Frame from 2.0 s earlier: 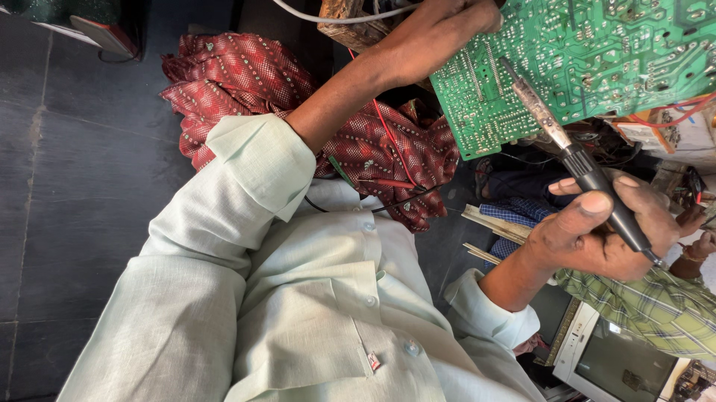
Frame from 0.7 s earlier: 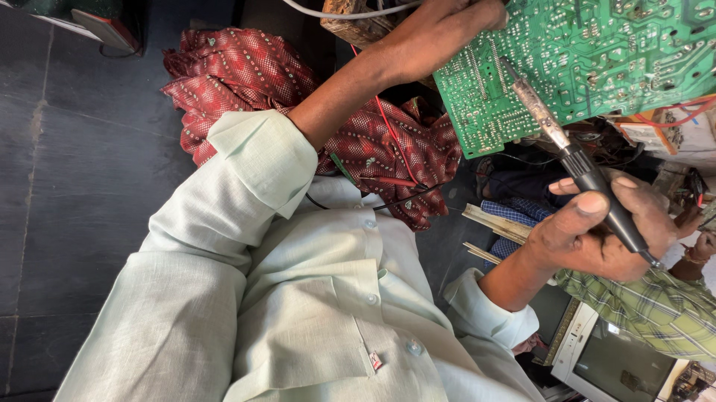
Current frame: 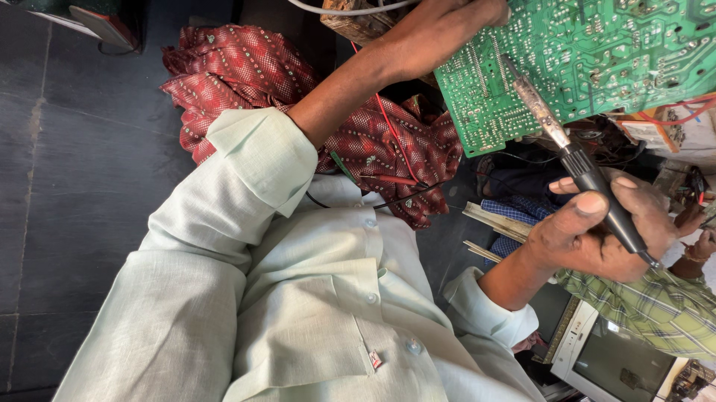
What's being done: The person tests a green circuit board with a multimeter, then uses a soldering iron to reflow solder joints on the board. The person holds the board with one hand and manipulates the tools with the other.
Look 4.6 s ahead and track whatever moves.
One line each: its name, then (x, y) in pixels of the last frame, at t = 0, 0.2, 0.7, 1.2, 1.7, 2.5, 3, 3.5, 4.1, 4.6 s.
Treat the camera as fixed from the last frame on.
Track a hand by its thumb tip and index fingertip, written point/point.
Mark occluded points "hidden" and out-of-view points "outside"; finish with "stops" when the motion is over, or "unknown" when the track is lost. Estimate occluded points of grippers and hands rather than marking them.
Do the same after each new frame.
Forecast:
left hand: (495, 9)/(496, 22) (494, 9)/(496, 20) (494, 11)/(498, 15) (477, 12)/outside (480, 11)/outside (494, 4)/(489, 11) outside/(482, 18) outside/(474, 21) (491, 2)/(480, 20) (487, 7)/(486, 17)
right hand: (599, 201)/(636, 186) (600, 206)/(637, 189) (594, 202)/(632, 193) (593, 202)/(631, 193) (591, 202)/(625, 193) (594, 205)/(628, 198) (590, 201)/(623, 193) (593, 204)/(628, 195) (599, 207)/(635, 202) (594, 202)/(624, 195)

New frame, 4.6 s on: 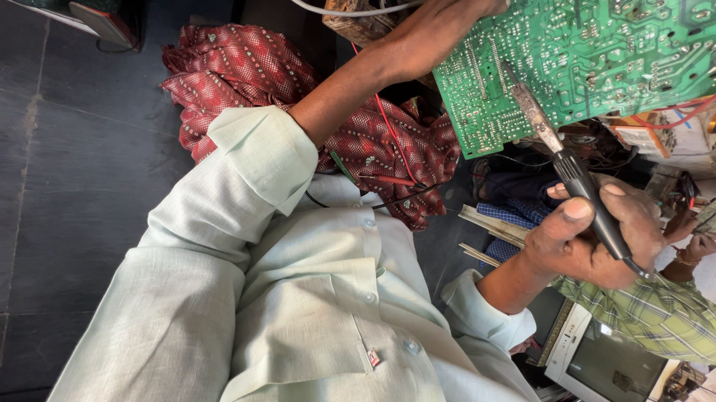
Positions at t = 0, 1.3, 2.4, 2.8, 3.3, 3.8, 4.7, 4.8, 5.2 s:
black-handled soldering iron: (563, 157) (579, 162) (571, 156) (572, 156) (571, 155) (585, 159) (606, 155) (605, 154) (596, 152)
left hand: (484, 10)/(483, 21) (488, 1)/(472, 24) (491, 1)/(468, 23) (488, 1)/(472, 24) (487, 8)/(472, 26) (491, 9)/(479, 20) stops
right hand: (589, 200)/(618, 194) (601, 210)/(637, 200) (593, 202)/(626, 193) (591, 201)/(626, 193) (592, 200)/(628, 192) (605, 209)/(641, 200) (638, 208)/(663, 196) (633, 207)/(661, 196) (613, 203)/(644, 196)

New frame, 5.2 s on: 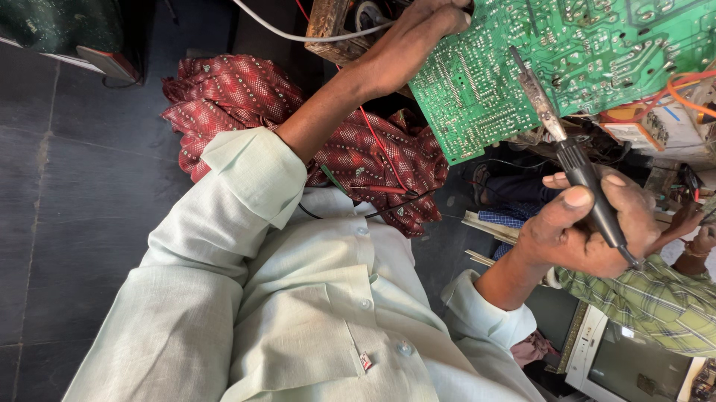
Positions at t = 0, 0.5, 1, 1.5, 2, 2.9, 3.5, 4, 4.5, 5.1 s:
black-handled soldering iron: (566, 145) (568, 144) (575, 148) (579, 147) (580, 148) (576, 155) (545, 155) (542, 155) (543, 155) (541, 165)
right hand: (586, 192)/(617, 184) (592, 193)/(621, 182) (607, 196)/(635, 184) (620, 191)/(643, 180) (617, 194)/(641, 180) (613, 203)/(640, 188) (572, 198)/(603, 186) (568, 199)/(601, 186) (565, 198)/(599, 188) (564, 209)/(596, 200)

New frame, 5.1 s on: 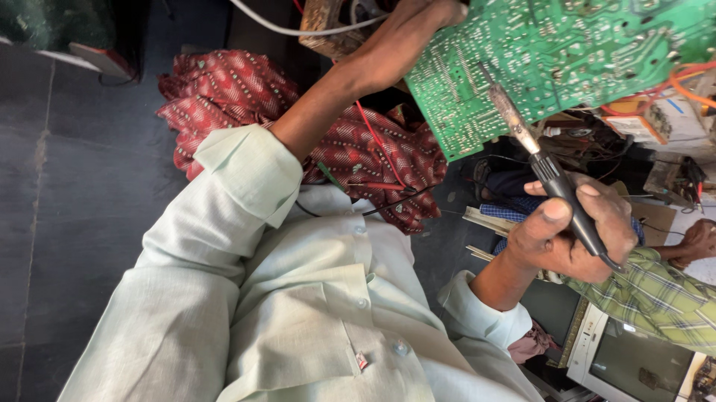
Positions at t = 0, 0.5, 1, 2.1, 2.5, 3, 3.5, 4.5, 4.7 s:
black-handled soldering iron: (540, 160) (625, 180) (619, 175) (609, 175) (610, 176) (607, 176) (574, 187) (561, 187) (564, 185)
green circuit board: (550, 42) (560, 44) (557, 46) (555, 48) (554, 51) (552, 54) (547, 55) stops
left hand: (451, 17)/(442, 25) (452, 15)/(449, 21) (452, 21)/(467, 25) (448, 19)/(440, 27) (446, 18)/(443, 20) (447, 17)/(438, 26) stops
right hand: (564, 205)/(597, 195) (681, 235)/(681, 218) (675, 225)/(671, 204) (667, 228)/(639, 210) (672, 226)/(634, 206) (668, 226)/(622, 207) (588, 231)/(610, 224) (565, 233)/(594, 227) (571, 230)/(595, 221)

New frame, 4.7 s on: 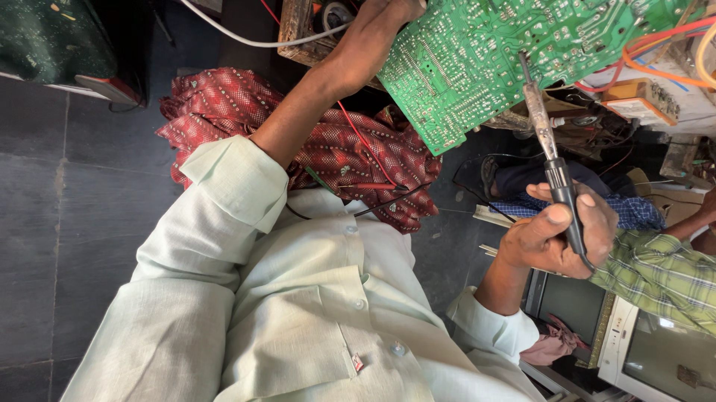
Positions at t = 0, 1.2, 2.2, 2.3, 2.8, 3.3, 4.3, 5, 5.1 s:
black-handled soldering iron: (554, 162) (553, 164) (560, 164) (538, 160) (507, 146) (499, 141) (510, 139) (573, 127) (568, 126)
green circuit board: (521, 35) (522, 35) (520, 31) (520, 27) (523, 23) (523, 24) (523, 25) (528, 17) (528, 17)
left hand: (415, 8)/(410, 19) (415, 9)/(413, 24) (418, 12)/(419, 10) (420, 9)/(420, 11) (420, 8)/(428, 8) (410, 8)/outside (415, 7)/(426, 7) outside/(409, 13) outside/(409, 12)
right hand: (565, 208)/(590, 197) (562, 212)/(589, 201) (597, 214)/(606, 192) (577, 206)/(589, 187) (525, 190)/(552, 174) (514, 181)/(543, 169) (527, 185)/(557, 168) (607, 176)/(623, 162) (603, 174)/(618, 161)

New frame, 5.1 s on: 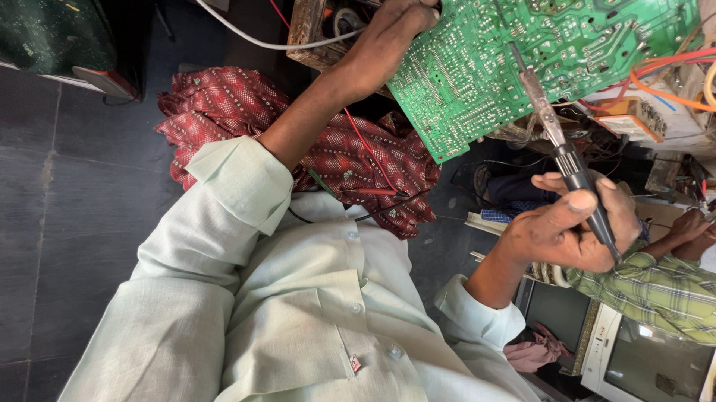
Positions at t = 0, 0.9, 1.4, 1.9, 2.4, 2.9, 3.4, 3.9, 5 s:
black-handled soldering iron: (563, 148) (558, 146) (557, 145) (554, 150) (544, 152) (544, 154) (540, 153) (566, 154) (563, 147)
left hand: (429, 16)/(416, 29) (428, 16)/(420, 30) (427, 16)/(420, 30) (426, 19)/(419, 33) (427, 14)/(419, 29) (427, 17)/(416, 33) (427, 19)/(420, 31) (428, 22)/(435, 31) (425, 22)/(438, 27)
right hand: (594, 196)/(608, 184) (587, 190)/(606, 177) (586, 190)/(603, 177) (584, 192)/(599, 181) (563, 192)/(587, 181) (558, 197)/(587, 187) (553, 195)/(582, 186) (586, 198)/(606, 190) (589, 190)/(605, 181)

